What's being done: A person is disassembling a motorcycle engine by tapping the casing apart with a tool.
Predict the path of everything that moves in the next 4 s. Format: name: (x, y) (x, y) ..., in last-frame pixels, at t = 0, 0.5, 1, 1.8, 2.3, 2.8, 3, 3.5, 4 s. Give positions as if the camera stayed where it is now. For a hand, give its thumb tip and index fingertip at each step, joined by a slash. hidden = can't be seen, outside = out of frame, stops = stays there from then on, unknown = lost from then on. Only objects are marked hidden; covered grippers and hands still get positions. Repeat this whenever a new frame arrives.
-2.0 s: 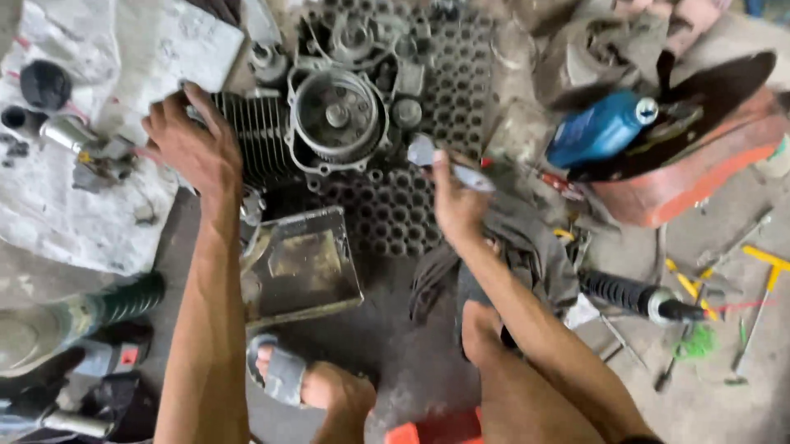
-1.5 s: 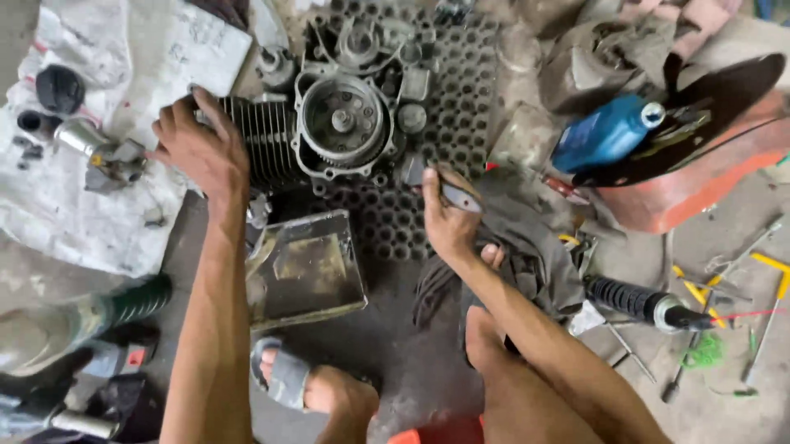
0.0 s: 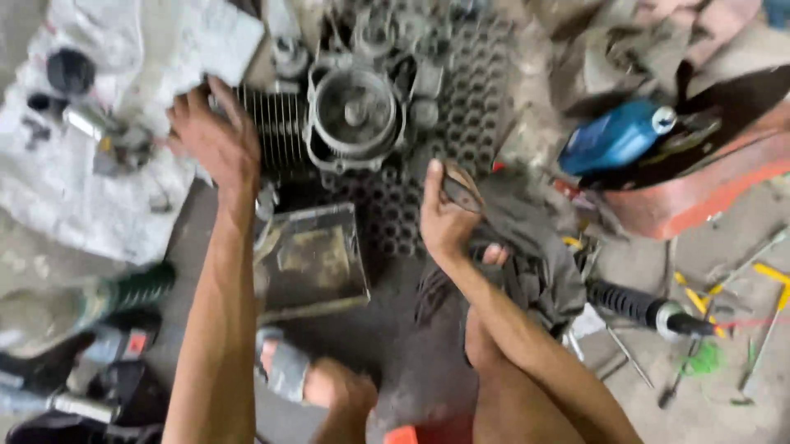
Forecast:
flat cleaning brush: (452, 187) (442, 195) (426, 215) (464, 107) (446, 81) (449, 79) (449, 115) (351, 280) (370, 215)
left hand: (216, 78)/(210, 87) (213, 64)/(217, 77) (210, 67)/(212, 77) (214, 77)/(219, 86) (231, 75)/(205, 59) (228, 76)/(204, 65) (225, 71)/(203, 64) (224, 73)/(196, 67) (207, 74)/(201, 75)
right hand: (437, 157)/(446, 202) (431, 171)/(432, 167) (401, 203)/(401, 192) (439, 119)/(436, 92) (419, 95)/(410, 79) (432, 80)/(429, 61) (419, 118)/(404, 99) (327, 290)/(317, 286) (323, 221)/(308, 208)

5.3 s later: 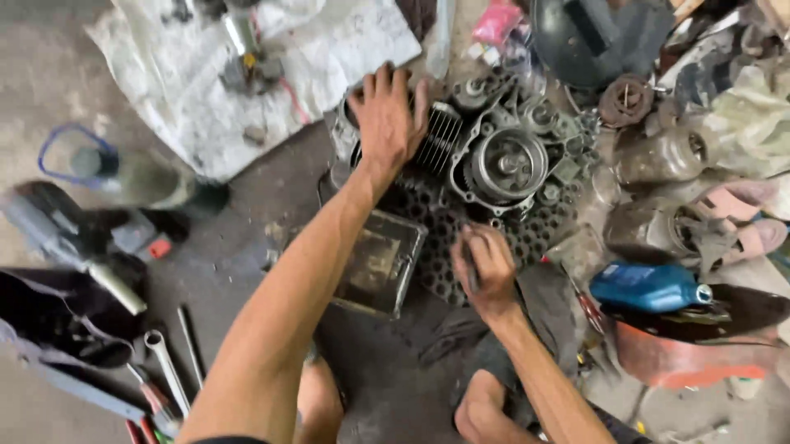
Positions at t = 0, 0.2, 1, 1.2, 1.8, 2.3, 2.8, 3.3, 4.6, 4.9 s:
flat cleaning brush: (468, 257) (472, 255) (479, 259) (448, 276) (336, 276) (366, 282) (396, 232) (398, 225) (412, 191) (414, 190)
left hand: (428, 81)/(411, 76) (424, 83)/(408, 77) (413, 85)/(395, 78) (424, 231)/(431, 200) (320, 278)/(323, 265) (379, 298)/(386, 282) (425, 221)/(413, 225) (424, 218)/(411, 221) (428, 206)/(434, 199) (410, 204)/(446, 188)
right hand: (459, 235)/(465, 229) (467, 236)/(467, 229) (468, 256)/(472, 251) (433, 270)/(440, 258) (410, 287)/(407, 269) (415, 282)/(406, 269) (447, 268)/(443, 262) (439, 274)/(433, 264) (433, 283)/(431, 272) (442, 294)/(438, 288)

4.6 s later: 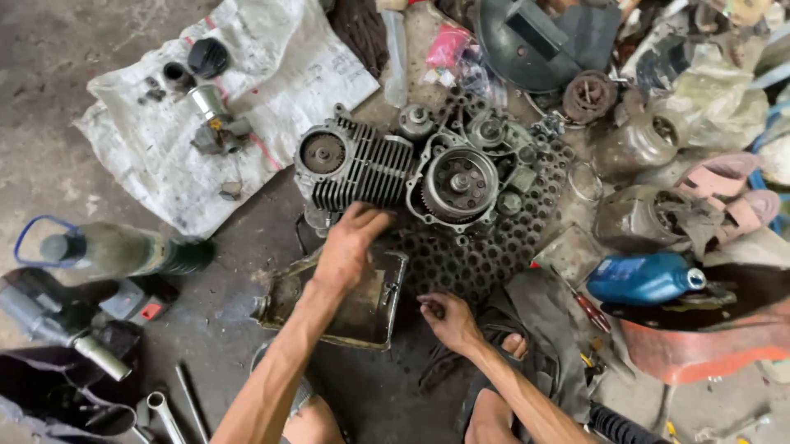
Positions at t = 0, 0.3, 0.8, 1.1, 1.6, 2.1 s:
flat cleaning brush: (377, 226) (378, 225) (400, 230) (389, 225) (346, 305) (396, 313)
left hand: (393, 238)/(397, 231) (375, 239)/(406, 218) (380, 246)/(406, 236) (388, 247)/(404, 233) (355, 310)/(363, 291) (395, 332)/(409, 301)
right hand: (423, 310)/(419, 299) (433, 320)/(429, 314) (450, 310)/(449, 298) (475, 290)/(485, 276) stops

